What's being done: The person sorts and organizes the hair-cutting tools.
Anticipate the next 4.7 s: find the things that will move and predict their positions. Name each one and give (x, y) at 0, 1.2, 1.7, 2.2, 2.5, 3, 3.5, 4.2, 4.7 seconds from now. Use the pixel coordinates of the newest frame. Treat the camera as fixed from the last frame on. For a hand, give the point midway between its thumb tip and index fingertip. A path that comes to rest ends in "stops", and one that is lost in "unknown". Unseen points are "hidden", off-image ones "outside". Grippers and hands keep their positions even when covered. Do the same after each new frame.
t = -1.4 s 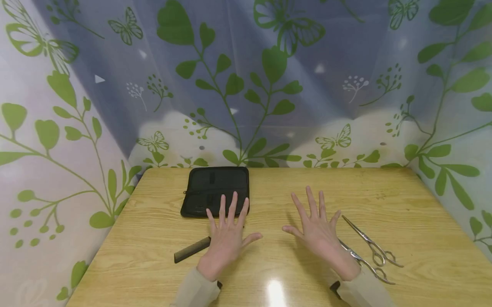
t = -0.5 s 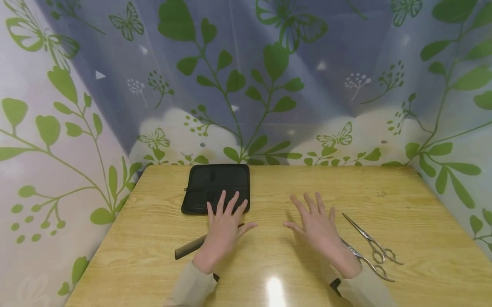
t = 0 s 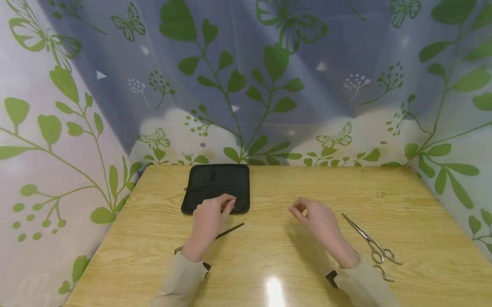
black zippered tool case: (217, 188) (217, 188) (216, 188) (217, 188) (218, 188) (224, 189) (233, 189) (242, 189) (248, 190)
left hand: (236, 198) (190, 191) (191, 193) (189, 195) (191, 195) (196, 195) (205, 194) (213, 195) (219, 196)
right hand: (289, 207) (252, 185) (245, 186) (245, 187) (247, 187) (252, 189) (260, 189) (270, 189) (277, 190)

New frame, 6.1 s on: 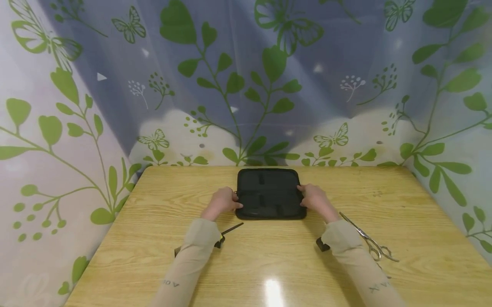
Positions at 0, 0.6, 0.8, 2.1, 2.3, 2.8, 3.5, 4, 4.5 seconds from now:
black zippered tool case: (270, 194) (274, 196) (274, 196) (276, 198) (276, 198) (277, 200) (278, 204) stops
left hand: (240, 202) (243, 206) (243, 204) (246, 207) (247, 208) (247, 208) (246, 212) stops
right hand: (297, 192) (301, 195) (301, 195) (304, 197) (305, 198) (305, 200) (306, 204) (307, 206) (308, 208)

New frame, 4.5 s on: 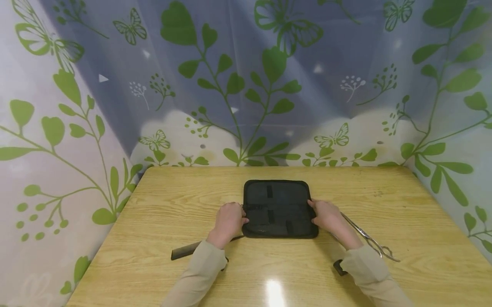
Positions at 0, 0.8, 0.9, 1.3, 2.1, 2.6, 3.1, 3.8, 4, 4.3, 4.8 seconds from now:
black zippered tool case: (279, 208) (279, 212) (279, 212) (279, 214) (279, 218) (279, 220) (280, 224) (279, 228) (280, 230) (279, 233) (280, 234)
left hand: (247, 215) (247, 220) (247, 220) (246, 223) (246, 225) (246, 227) (245, 230) (245, 235) (244, 236) (244, 239) (243, 242)
right hand: (308, 208) (308, 212) (308, 212) (308, 214) (309, 218) (309, 220) (310, 224) (310, 228) (310, 230) (310, 232) (311, 235)

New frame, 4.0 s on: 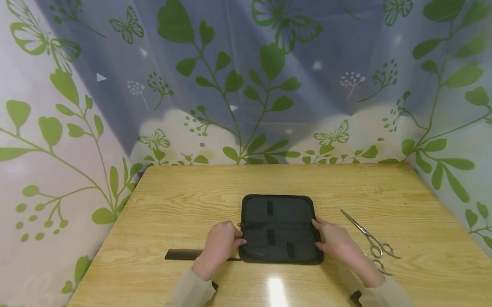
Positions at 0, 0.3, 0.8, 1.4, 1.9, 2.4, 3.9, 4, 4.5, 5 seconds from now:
black zippered tool case: (280, 228) (280, 231) (280, 233) (280, 238) stops
left hand: (244, 235) (244, 238) (243, 240) (243, 245) (243, 246) (243, 247) (199, 254) (198, 255) (196, 257) (192, 245)
right hand: (310, 228) (311, 230) (311, 233) (312, 238) stops

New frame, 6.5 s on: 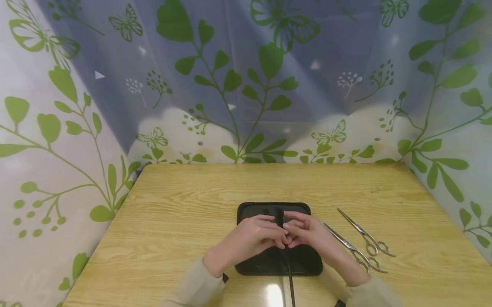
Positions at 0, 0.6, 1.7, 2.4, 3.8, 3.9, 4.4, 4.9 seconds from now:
black tail comb: (286, 250) (290, 241) (311, 212) (308, 209) (299, 214) (299, 214) (293, 215) (290, 215)
left hand: (280, 240) (281, 237) (246, 204) (243, 213) stops
right hand: (282, 216) (286, 210) (323, 187) (327, 193) (320, 208) (320, 209) stops

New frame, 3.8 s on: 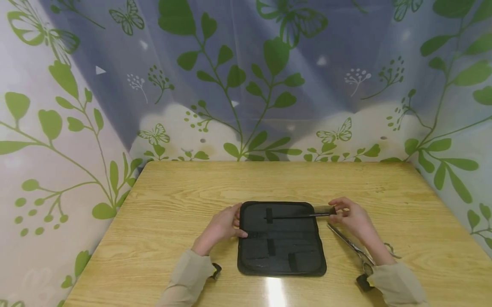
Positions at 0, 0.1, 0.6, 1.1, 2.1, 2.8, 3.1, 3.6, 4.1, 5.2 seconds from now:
black tail comb: (303, 214) (302, 214) (297, 215) (293, 215) (284, 215) (279, 215) stops
right hand: (325, 208) (324, 209) (321, 209) (321, 210) (313, 212) (308, 211) (310, 212) (310, 214) (309, 213) (323, 214)

